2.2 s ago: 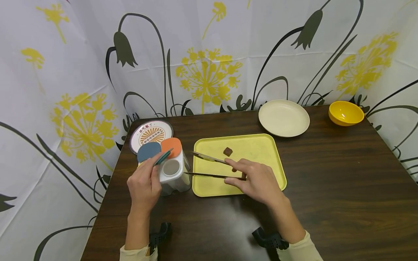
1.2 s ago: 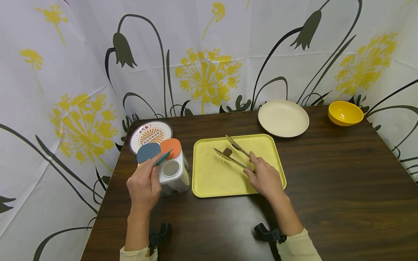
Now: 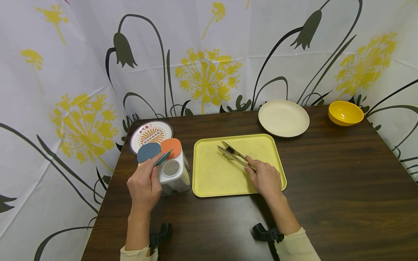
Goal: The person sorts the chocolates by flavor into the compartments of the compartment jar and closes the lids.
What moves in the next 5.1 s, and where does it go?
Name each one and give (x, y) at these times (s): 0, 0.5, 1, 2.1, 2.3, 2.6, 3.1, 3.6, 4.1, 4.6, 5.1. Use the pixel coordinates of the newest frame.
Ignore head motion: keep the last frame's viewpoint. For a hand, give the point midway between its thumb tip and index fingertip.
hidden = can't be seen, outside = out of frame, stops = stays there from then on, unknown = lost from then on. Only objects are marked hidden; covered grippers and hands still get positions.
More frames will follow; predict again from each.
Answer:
metal tongs: (250, 164) (250, 163) (248, 160) (219, 172) (213, 175) (208, 176) (206, 176) (207, 176) (213, 177) (234, 170) (269, 161)
square brown chocolate: (230, 150) (230, 149) (225, 143) (188, 160) (182, 164) (177, 166) (175, 167) hidden hidden hidden hidden
right hand: (237, 162) (238, 162) (236, 158) (210, 172) (205, 174) (200, 176) (198, 177) (199, 176) (205, 176) (224, 169) (258, 160)

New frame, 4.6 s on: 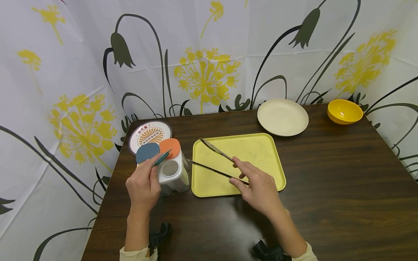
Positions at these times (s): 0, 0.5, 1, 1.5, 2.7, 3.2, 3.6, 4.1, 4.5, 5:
metal tongs: (233, 170) (268, 161) (298, 165) (308, 168) (312, 170) stops
right hand: (223, 169) (257, 159) (286, 158) (298, 162) (302, 165) (302, 166) (302, 165) (294, 157) (251, 159) (196, 172)

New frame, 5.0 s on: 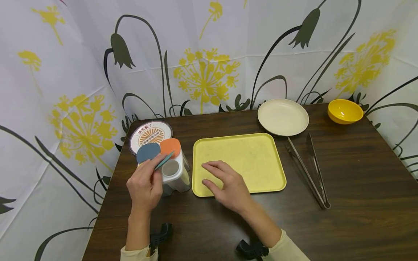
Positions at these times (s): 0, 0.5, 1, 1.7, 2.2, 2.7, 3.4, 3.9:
teal jar lid: (165, 160) (166, 162) (168, 168) stops
left hand: (153, 161) (154, 162) (157, 163) stops
right hand: (195, 173) (170, 169) (164, 169) (164, 171) stops

